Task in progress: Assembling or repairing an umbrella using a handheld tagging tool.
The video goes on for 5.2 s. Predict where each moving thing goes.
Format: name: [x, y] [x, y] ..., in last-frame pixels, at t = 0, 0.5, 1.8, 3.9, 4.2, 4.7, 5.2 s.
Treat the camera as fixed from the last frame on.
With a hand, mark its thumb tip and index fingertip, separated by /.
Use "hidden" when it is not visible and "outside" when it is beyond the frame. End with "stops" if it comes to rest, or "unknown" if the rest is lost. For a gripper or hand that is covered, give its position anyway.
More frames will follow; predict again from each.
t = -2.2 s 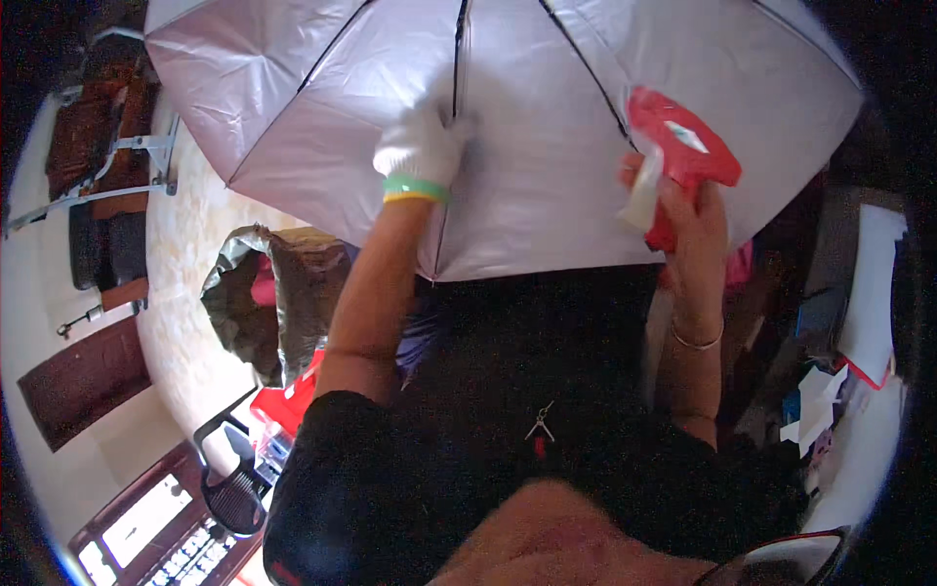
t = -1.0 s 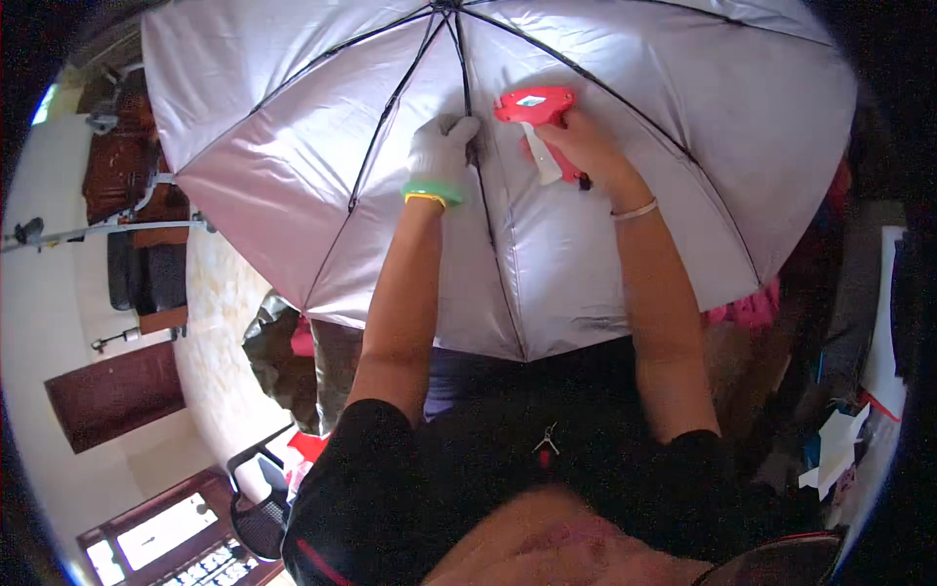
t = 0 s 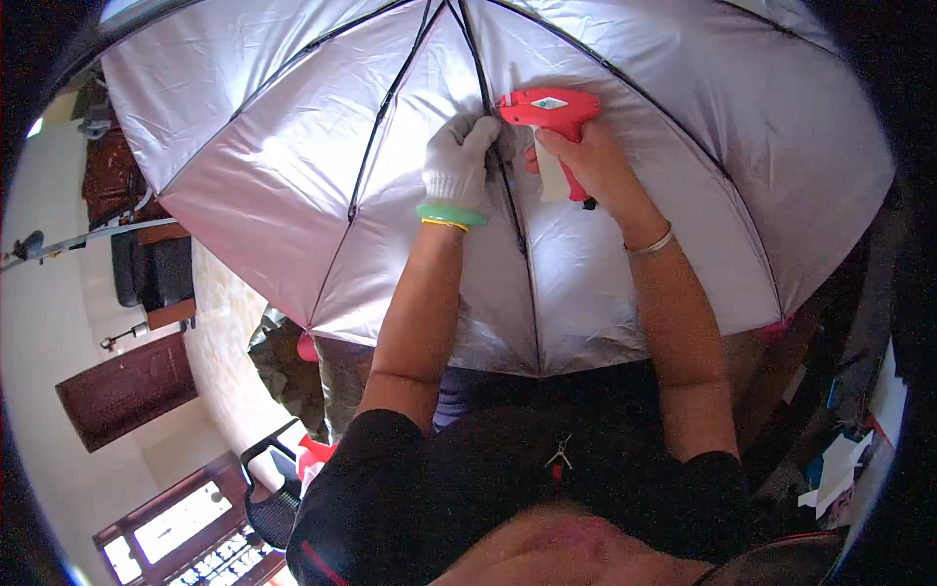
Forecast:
open silver umbrella: [490, 117] [483, 110] [503, 198] [513, 150] [519, 103] [502, 128] [502, 129]
red tagging gun: [555, 120] [552, 117] [574, 253] [651, 276] [780, 260] [662, 226] [559, 101]
left hand: [493, 121]/[497, 126] [498, 120]/[500, 120] [529, 253]/[520, 248] [501, 212]/[478, 182] [426, 145]/[403, 116] [544, 211]/[493, 157] [510, 153]/[476, 138]
right hand: [540, 135]/[535, 124] [538, 145]/[537, 144] [562, 276]/[563, 258] [639, 280]/[617, 269] [740, 254]/[723, 224] [640, 242]/[629, 236] [564, 123]/[553, 106]

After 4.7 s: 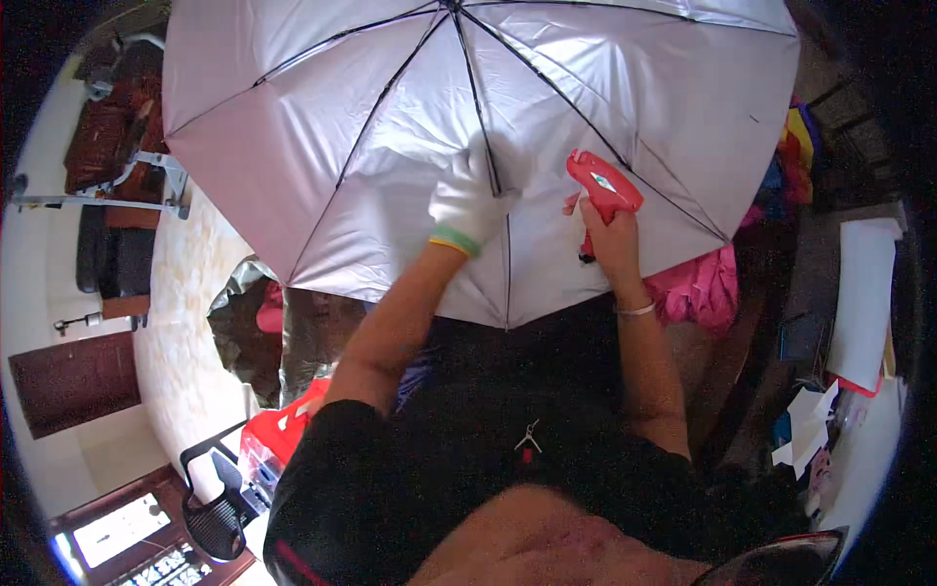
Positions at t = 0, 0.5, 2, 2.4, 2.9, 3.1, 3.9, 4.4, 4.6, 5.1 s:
open silver umbrella: [476, 117] [476, 117] [468, 105] [472, 119] [468, 162] [467, 178] [467, 189] [468, 181] stops
red tagging gun: [603, 190] [523, 97] [511, 108] [540, 116] [553, 168] [532, 209] [526, 216] stops
left hand: [503, 188]/[465, 140] [480, 135]/[453, 124] [472, 109]/[477, 115] [467, 111]/[463, 109] [488, 199]/[471, 193] [481, 204]/[470, 198] [482, 218]/[479, 219] stops
right hand: [585, 203]/[576, 202] [525, 112]/[517, 102] [499, 119]/[495, 114] [532, 123]/[521, 122] [543, 184]/[535, 179] [524, 222]/[517, 223] [512, 235]/[509, 238] [512, 232]/[506, 230] stops

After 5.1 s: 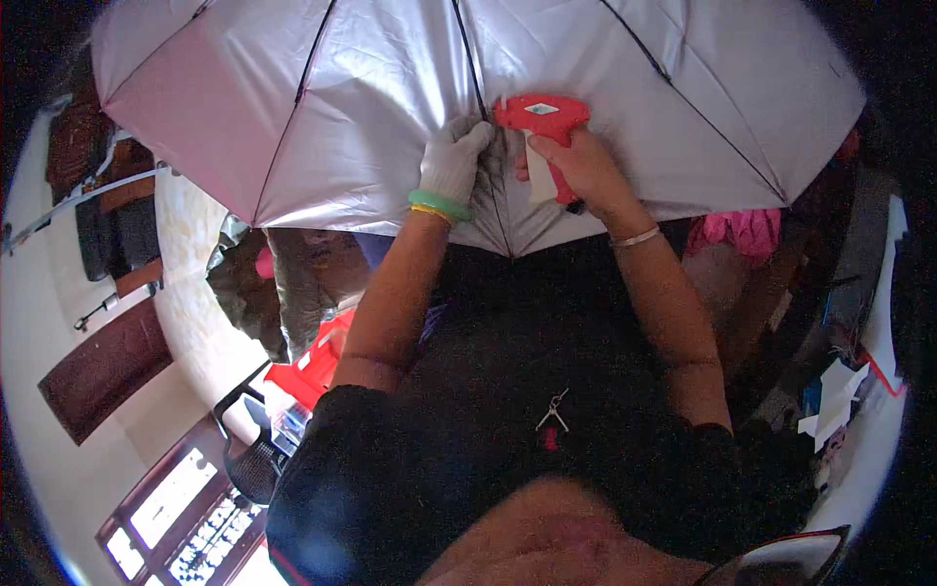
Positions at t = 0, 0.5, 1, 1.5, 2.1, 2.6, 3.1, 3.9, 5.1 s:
open silver umbrella: [471, 76] [470, 76] [468, 77] [495, 59] [484, 19] [492, 14] outside outside [481, 9]
red tagging gun: [548, 123] [547, 123] [542, 121] [555, 133] [703, 95] [608, 56] outside outside [619, 72]
left hand: [489, 127]/[489, 128] [494, 127]/[491, 129] [489, 128]/[486, 125] [467, 113]/[440, 98] [320, 37]/outside outside/[445, 8] outside/[452, 4] outside/[474, 8] [491, 55]/[456, 30]
right hand: [530, 138]/[523, 137] [531, 140]/[521, 138] [527, 140]/[520, 144] [536, 156]/[527, 145] [685, 106]/[672, 89] [605, 75]/[606, 78] [523, 11]/[518, 5] [522, 11]/[516, 7] [607, 86]/[591, 75]

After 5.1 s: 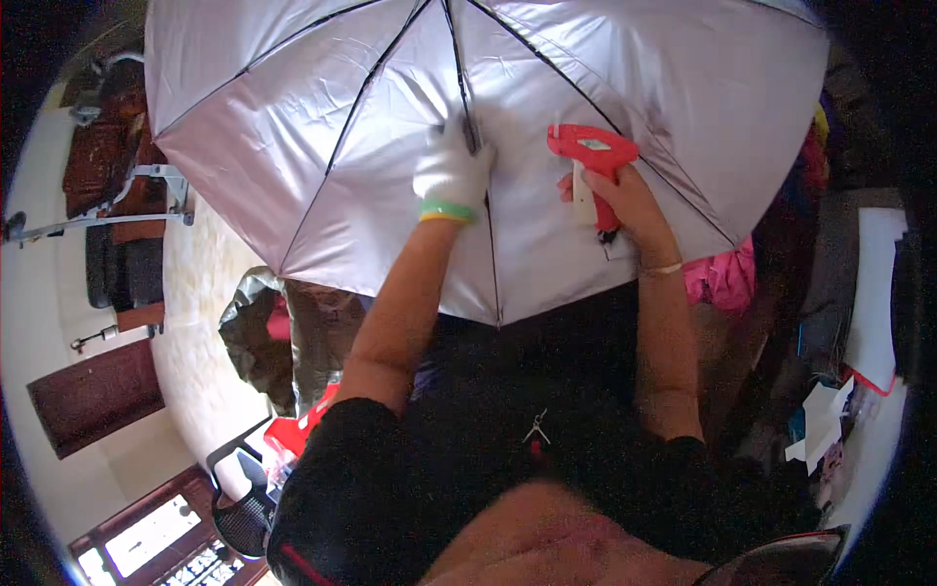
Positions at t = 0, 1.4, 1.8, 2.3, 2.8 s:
open silver umbrella: [480, 103] [469, 159] stops
red tagging gun: [594, 158] [527, 203] [531, 201] [529, 200] [523, 201]
left hand: [487, 146]/[459, 122] [484, 199]/[475, 200] [479, 198]/[471, 197] [483, 201]/[477, 201] [490, 207]/[480, 201]
right hand: [584, 173]/[572, 162] [515, 223]/[520, 219] [518, 218]/[518, 215] [513, 216]/[508, 215] [506, 214]/[508, 226]

